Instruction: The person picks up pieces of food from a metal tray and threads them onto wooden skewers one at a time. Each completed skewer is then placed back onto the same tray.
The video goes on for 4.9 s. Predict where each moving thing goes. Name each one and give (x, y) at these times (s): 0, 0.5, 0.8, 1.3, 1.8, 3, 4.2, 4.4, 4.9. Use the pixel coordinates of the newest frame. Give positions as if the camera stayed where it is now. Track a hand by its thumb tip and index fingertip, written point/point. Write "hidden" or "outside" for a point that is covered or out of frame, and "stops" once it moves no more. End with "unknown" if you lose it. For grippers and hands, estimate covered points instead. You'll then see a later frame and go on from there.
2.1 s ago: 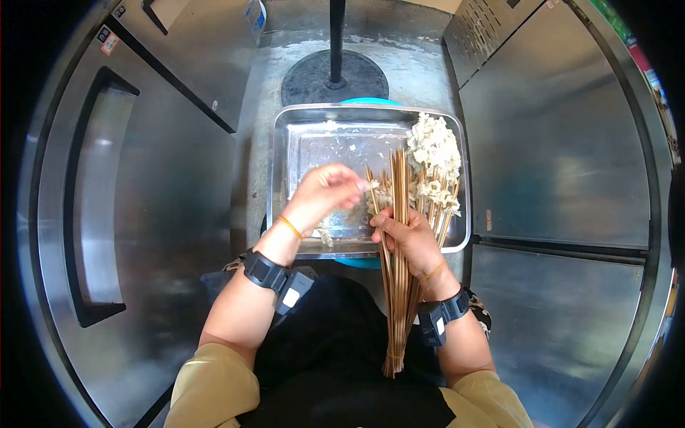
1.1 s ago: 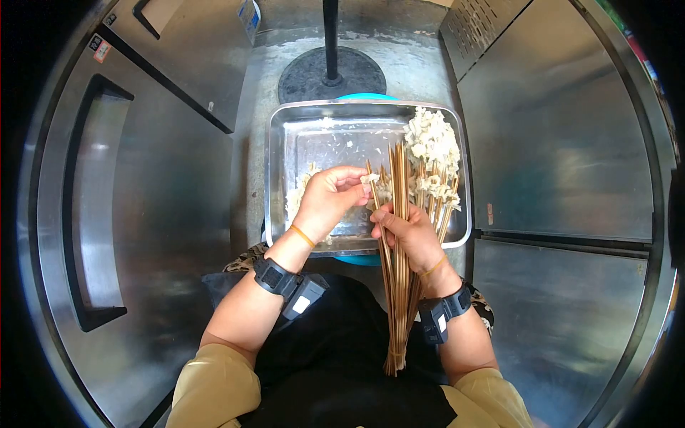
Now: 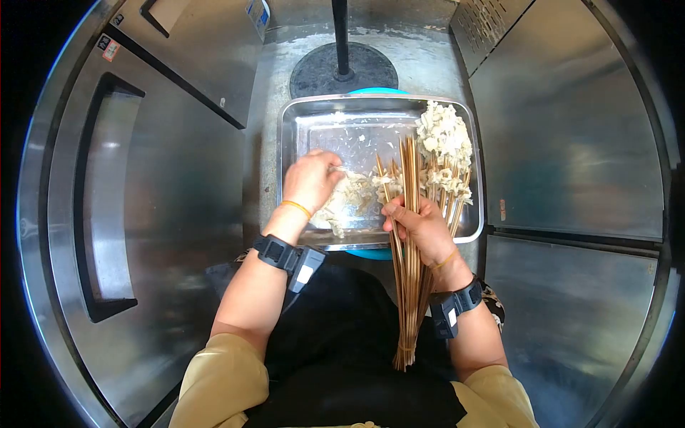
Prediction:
pale food piece: hidden hidden hidden hidden (339, 158) (372, 165) (363, 169) (367, 171) (377, 179)
left hand: (335, 174)/(336, 164) (338, 173)/(334, 172) (332, 176)/(326, 178) (342, 182)/(344, 175) (339, 154)/(342, 157) (368, 166)/(370, 160) (360, 159)/(363, 152) (363, 162)/(366, 154) (374, 173)/(368, 161)
right hand: (392, 206)/(389, 210) (391, 207)/(391, 209) (388, 207)/(388, 209) (387, 209)/(388, 210) (381, 209)/(383, 212) (378, 209)/(376, 213) (376, 210)/(376, 216) (377, 210)/(377, 215) (386, 205)/(389, 203)

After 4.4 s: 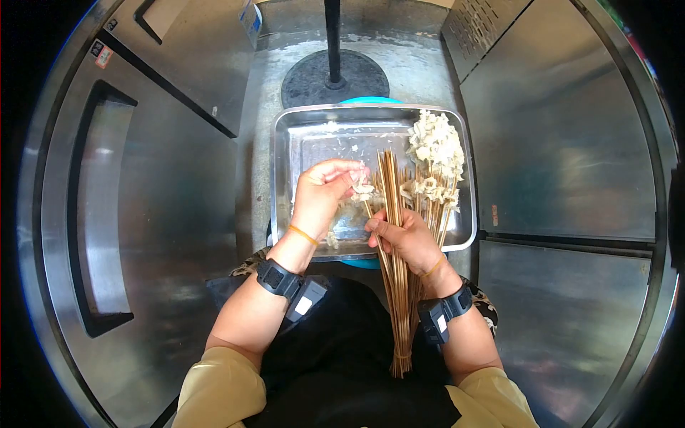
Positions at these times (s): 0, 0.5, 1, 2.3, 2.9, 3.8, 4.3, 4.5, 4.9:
left hand: (357, 174)/(359, 166) (367, 184)/(361, 172) (375, 179)/(377, 175) (310, 185)/(310, 165) (344, 202)/(349, 184) (332, 215)/(326, 192) (323, 189)/(324, 178) (330, 190)/(334, 179) (329, 185)/(330, 174)
right hand: (371, 222)/(371, 227) (380, 217)/(383, 214) (376, 223)/(368, 222) (377, 218)/(374, 220) stops

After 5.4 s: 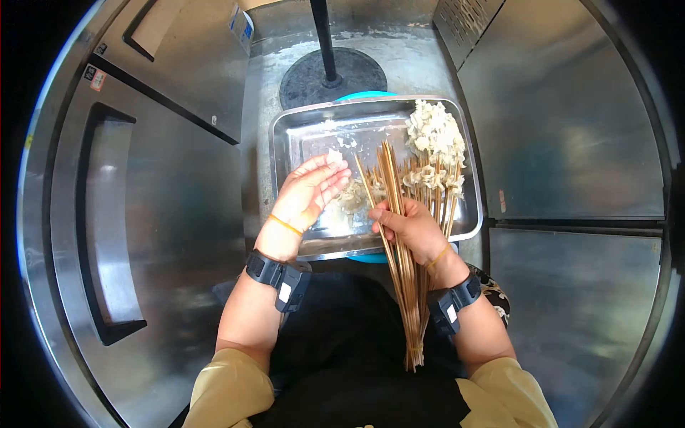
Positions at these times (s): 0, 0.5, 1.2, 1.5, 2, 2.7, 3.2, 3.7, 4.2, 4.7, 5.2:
pale food piece: (334, 157) (347, 149) (343, 149) (355, 163) (351, 161) (361, 178) (367, 176) (364, 178) (363, 178) (359, 179) (356, 183)
pale food piece: hidden hidden hidden hidden hidden hidden hidden (335, 169) (341, 163) (345, 157) (340, 155)
left hand: (332, 165)/(336, 156) (343, 156)/(349, 149) (342, 152)/(348, 149) (352, 163)/(357, 158) (346, 153)/(350, 150) (359, 174)/(363, 174) (323, 168)/(322, 160) (335, 177)/(329, 169) (338, 173)/(335, 170) (342, 164)/(339, 153) (337, 153)/(341, 145)

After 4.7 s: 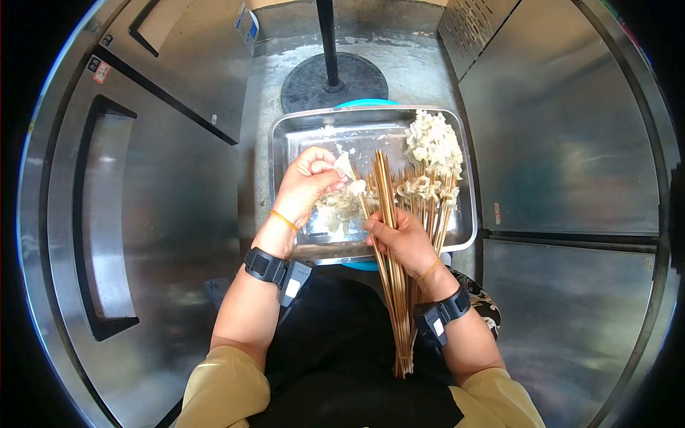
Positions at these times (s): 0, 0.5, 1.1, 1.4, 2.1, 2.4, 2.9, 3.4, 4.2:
pale food piece: (344, 165) (339, 162) (343, 160) (344, 162) (343, 167) (344, 176) (358, 186) hidden hidden
left hand: (340, 171)/(339, 161) (337, 160)/(340, 153) (336, 160)/(342, 151) (335, 162)/(342, 156) (338, 161)/(345, 159) (339, 166)/(345, 167) (354, 183)/(358, 182) (375, 183)/(375, 181) (358, 179)/(359, 174)

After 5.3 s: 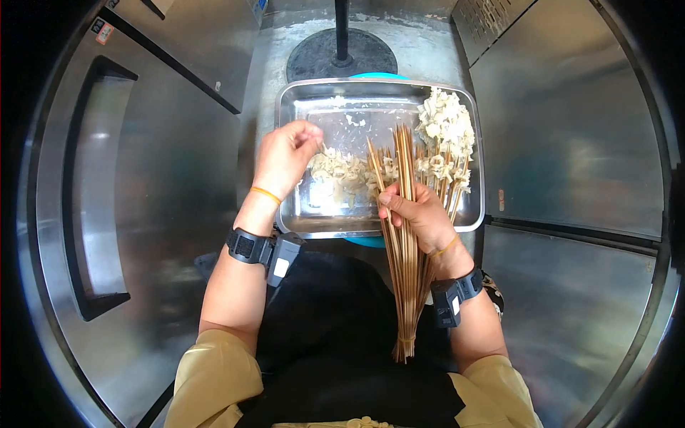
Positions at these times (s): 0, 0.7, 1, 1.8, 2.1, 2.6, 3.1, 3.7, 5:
pale food piece: hidden hidden hidden (348, 142) (351, 132) (360, 130) (367, 147) (364, 146) hidden
left hand: (322, 144)/(324, 138) (340, 182)/(346, 176) (330, 168)/(333, 165) (349, 149)/(351, 140) (348, 135)/(350, 127) (357, 133)/(360, 121) (359, 144)/(366, 140) (357, 138)/(362, 139) (377, 141)/(380, 142)
right hand: (384, 195)/(386, 196) (383, 193)/(385, 195) (386, 193)/(388, 195) (383, 194)/(386, 195) (380, 196)/(381, 197) (378, 196)/(380, 198) (378, 196)/(379, 199) (376, 198)/(378, 200) (380, 193)/(372, 193)

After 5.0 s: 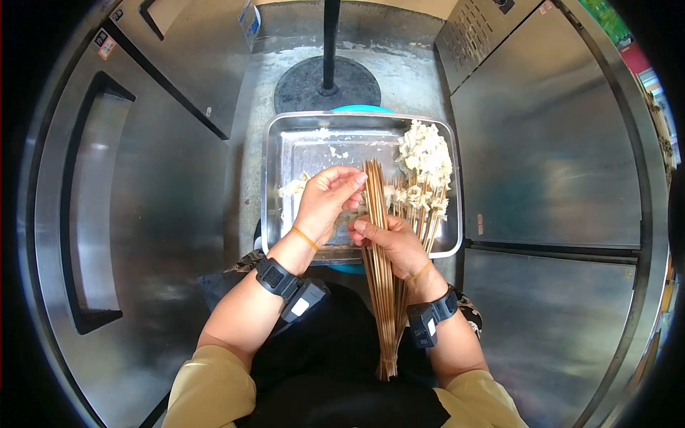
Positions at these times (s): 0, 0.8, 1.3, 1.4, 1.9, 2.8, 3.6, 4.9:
left hand: (359, 176)/(362, 176) (356, 179)/(357, 178) (354, 182)/(354, 170) (354, 181)/(354, 164) (363, 189)/(363, 173) (357, 190)/(357, 179) (292, 183)/(298, 175) (318, 188)/(321, 180)
right hand: (361, 224)/(354, 224) (366, 219)/(358, 221) (364, 223)/(358, 223) (365, 222)/(359, 223) (364, 222)/(362, 221) (368, 227)/(371, 225) (365, 225)/(367, 224) (364, 225)/(365, 224)

